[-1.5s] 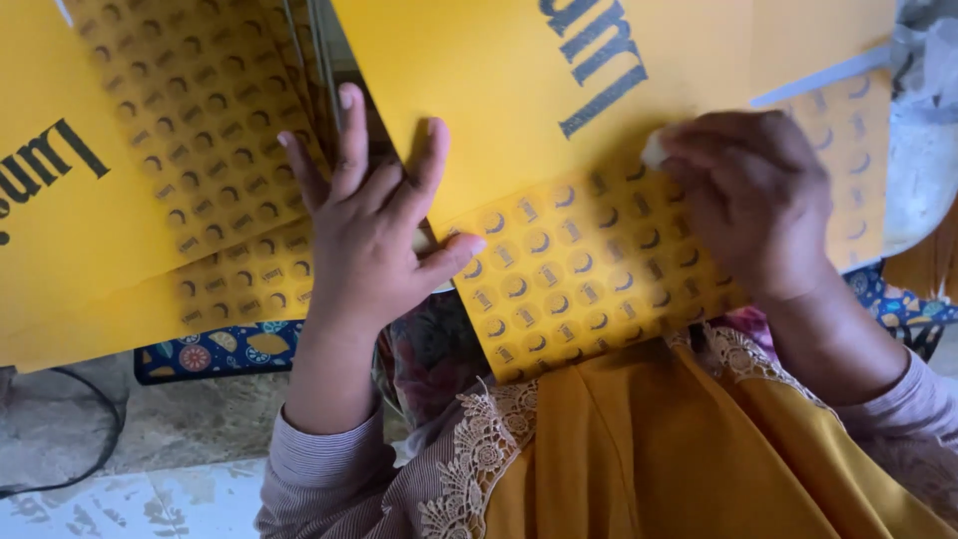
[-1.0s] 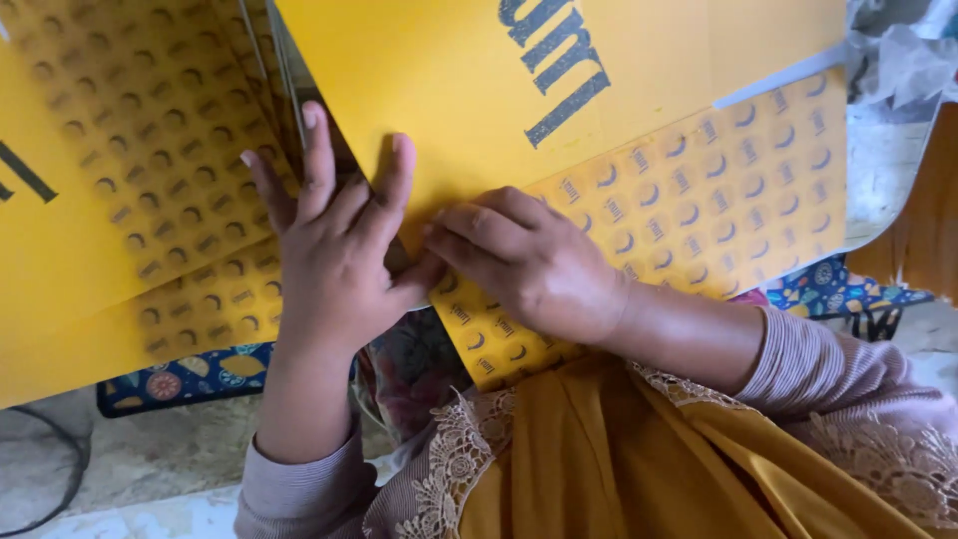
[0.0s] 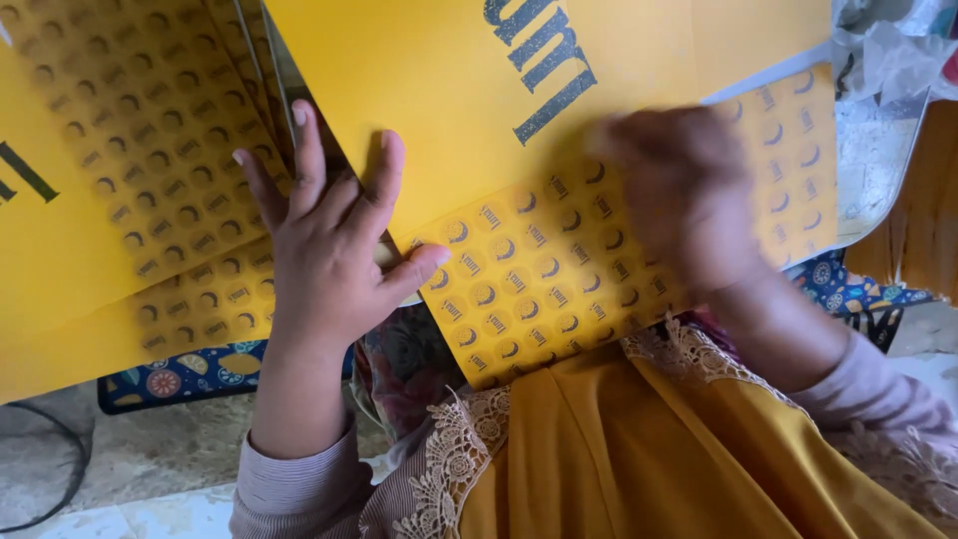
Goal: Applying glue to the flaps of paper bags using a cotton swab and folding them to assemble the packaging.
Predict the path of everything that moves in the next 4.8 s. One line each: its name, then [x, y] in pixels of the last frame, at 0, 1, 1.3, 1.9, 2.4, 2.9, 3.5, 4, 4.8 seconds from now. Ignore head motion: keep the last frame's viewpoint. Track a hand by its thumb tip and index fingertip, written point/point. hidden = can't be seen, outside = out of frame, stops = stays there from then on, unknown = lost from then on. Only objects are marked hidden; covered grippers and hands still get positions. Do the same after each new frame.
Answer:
small white cotton wad: [599, 141] hidden hidden hidden [661, 114] [665, 115] [670, 117] [631, 156] [612, 143]
left hand: [458, 239]/[395, 138] [468, 240]/[396, 134] [419, 247]/[394, 136] [454, 241]/[389, 133] [448, 235]/[384, 132] [431, 241]/[387, 133] [445, 231]/[381, 132] [444, 235]/[380, 137] [436, 230]/[368, 128]
right hand: [625, 164]/[597, 139] [483, 230]/[453, 205] [421, 256]/[395, 237] [500, 230]/[457, 193] [684, 121]/[662, 109] [471, 243]/[446, 211] [695, 130]/[675, 107] [640, 191]/[628, 145] [617, 157]/[610, 133]

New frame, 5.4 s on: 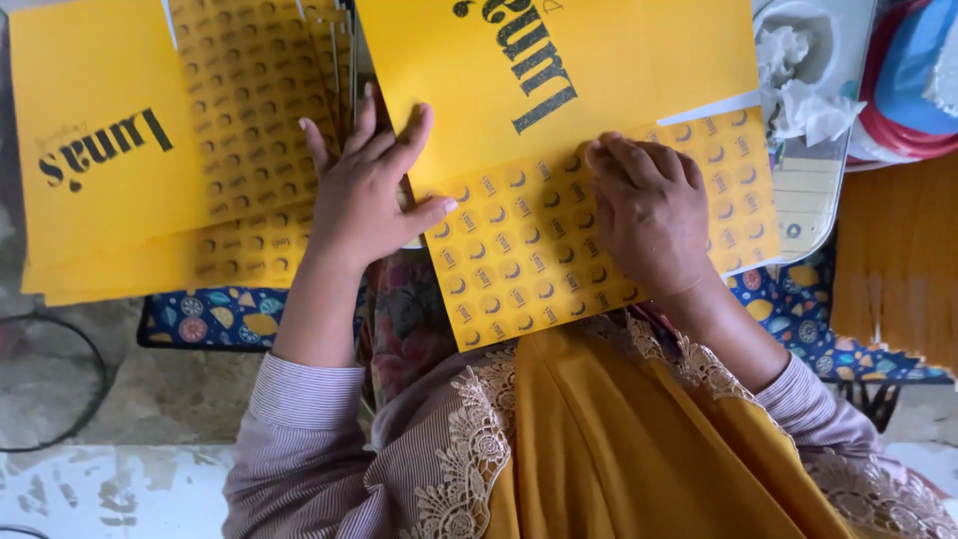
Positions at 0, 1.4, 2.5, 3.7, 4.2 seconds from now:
small white cotton wad: [593, 148] [673, 144] [578, 161] [649, 173] [600, 158]
left hand: [452, 207]/[424, 113] [457, 211]/[434, 114] [464, 214]/[438, 114] [472, 205]/[444, 115] [477, 204]/[449, 112]
right hand: [600, 181]/[593, 149] [700, 154]/[699, 130] [594, 161]/[594, 163] [662, 185]/[663, 169] [603, 165]/[603, 157]

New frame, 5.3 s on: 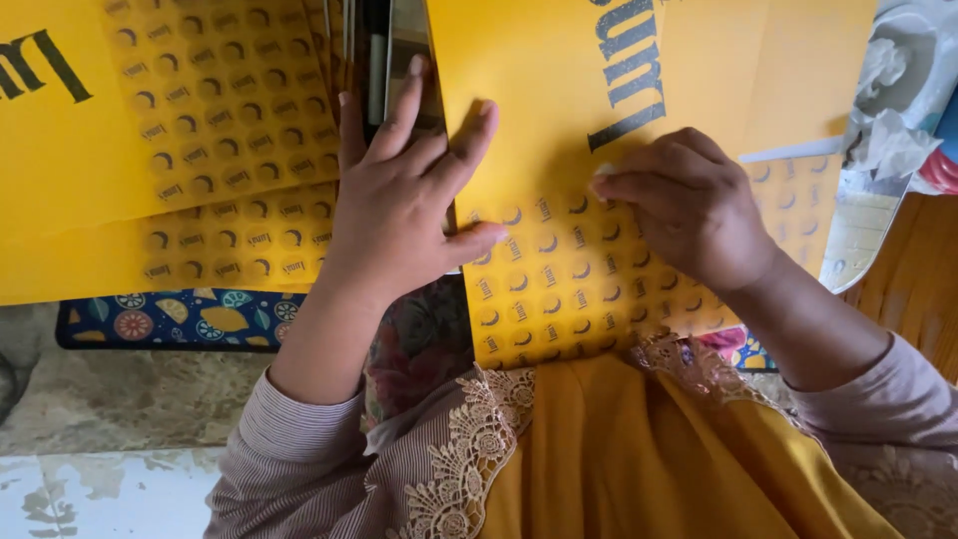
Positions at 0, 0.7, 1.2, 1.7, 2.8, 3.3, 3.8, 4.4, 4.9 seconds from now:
small white cotton wad: [602, 178] [602, 204] hidden hidden [674, 172] [570, 188] hidden hidden [531, 199]
left hand: [510, 223]/[493, 106] [508, 227]/[494, 115] [491, 233]/[493, 116] [504, 254]/[475, 108] [511, 247]/[482, 115] [505, 246]/[477, 114] [477, 242]/[477, 124] [484, 245]/[475, 150] [497, 256]/[478, 120]
right hand: [622, 184]/[600, 186] [623, 224]/[598, 213] [472, 246]/[469, 236] [557, 216]/[543, 192] [695, 186]/[679, 187] [580, 207]/[568, 198] [467, 229]/[451, 219] [475, 245]/[449, 231] [552, 232]/[530, 210]

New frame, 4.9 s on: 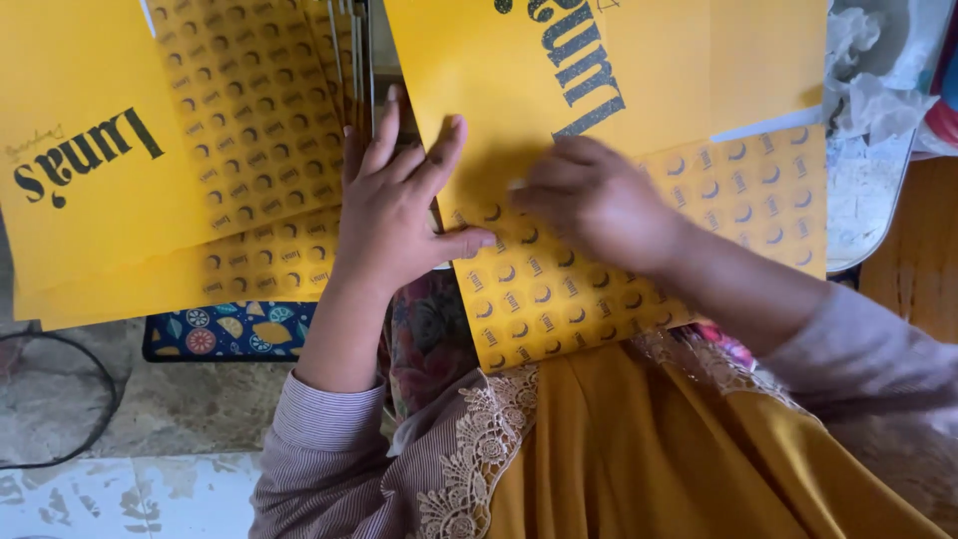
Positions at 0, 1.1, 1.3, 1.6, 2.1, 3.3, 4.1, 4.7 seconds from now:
small white cotton wad: [516, 187] [631, 163] [621, 164] [664, 153] [597, 170] [560, 190] [705, 150] hidden
left hand: [497, 247]/[461, 121] [491, 241]/[459, 126] [492, 242]/[460, 125] [492, 248]/[460, 123] [493, 245]/[461, 126] [500, 245]/[465, 133] [498, 248]/[462, 132] [467, 253]/[462, 131]
right hand: [540, 215]/[517, 197] [656, 188]/[635, 171] [644, 185]/[622, 174] [696, 151]/[671, 166] [625, 190]/[609, 192] [590, 201]/[562, 196] [728, 146]/[712, 154] [452, 229]/[473, 224]

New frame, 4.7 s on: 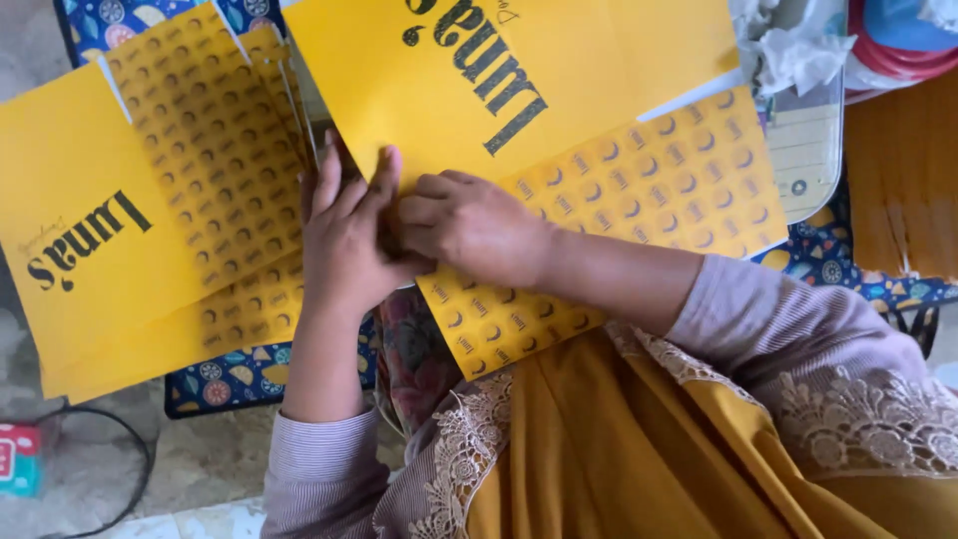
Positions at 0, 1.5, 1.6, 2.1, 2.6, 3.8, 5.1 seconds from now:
small white cotton wad: hidden [622, 132] [644, 126] hidden hidden [450, 227] [615, 163]
left hand: [430, 266]/[397, 152] [444, 255]/[388, 150] [445, 256]/[389, 150] [441, 256]/[393, 155] [452, 274]/[391, 167] [446, 258]/[394, 165] [472, 257]/[401, 155]
right hand: [400, 249]/[419, 241] [642, 130]/[626, 143] [655, 131]/[647, 130] [448, 248]/[437, 237] [558, 191]/[545, 185] [460, 251]/[446, 229] [622, 165]/[615, 163]

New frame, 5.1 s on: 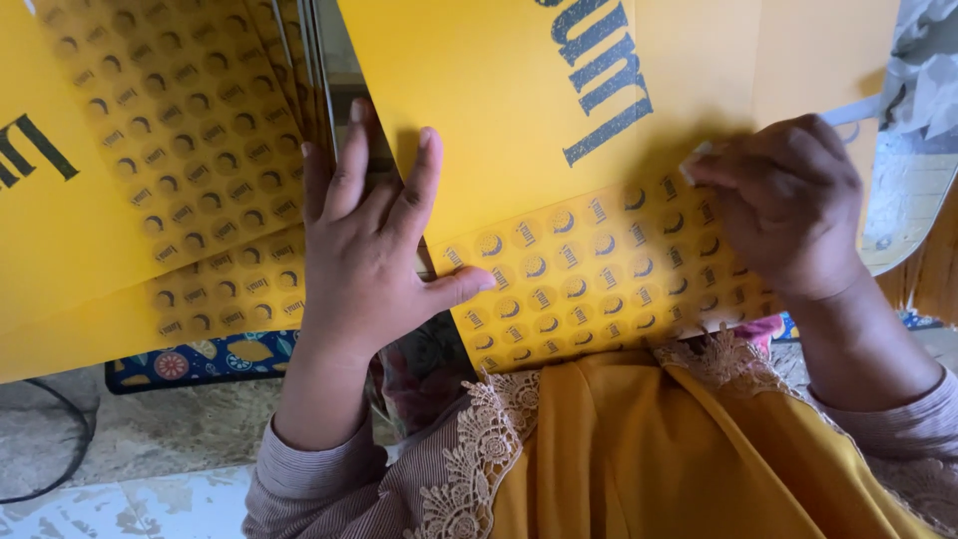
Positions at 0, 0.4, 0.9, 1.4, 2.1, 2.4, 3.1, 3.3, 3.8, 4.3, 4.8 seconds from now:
small white cotton wad: [695, 162] [651, 173] [579, 191] [506, 205] [479, 215] [468, 220] [479, 211] [495, 208] [615, 167] [745, 130] [664, 150]
left hand: [507, 268]/[432, 140] [505, 267]/[426, 135] [501, 264]/[424, 136] [506, 260]/[426, 129] [481, 233]/[427, 127] [498, 247]/[425, 126] [493, 256]/[415, 130] [500, 262]/[413, 133] [494, 267]/[408, 135] [497, 271]/[411, 139] [498, 271]/[413, 145]
right hand: [702, 164]/[696, 163] [665, 173]/[644, 181] [602, 206]/[574, 204] [535, 227]/[503, 216] [448, 256]/[444, 246] [483, 250]/[469, 229] [498, 240]/[484, 223] [513, 234]/[498, 215] [628, 198]/[611, 175] [765, 135]/[743, 137] [692, 167]/[665, 158]

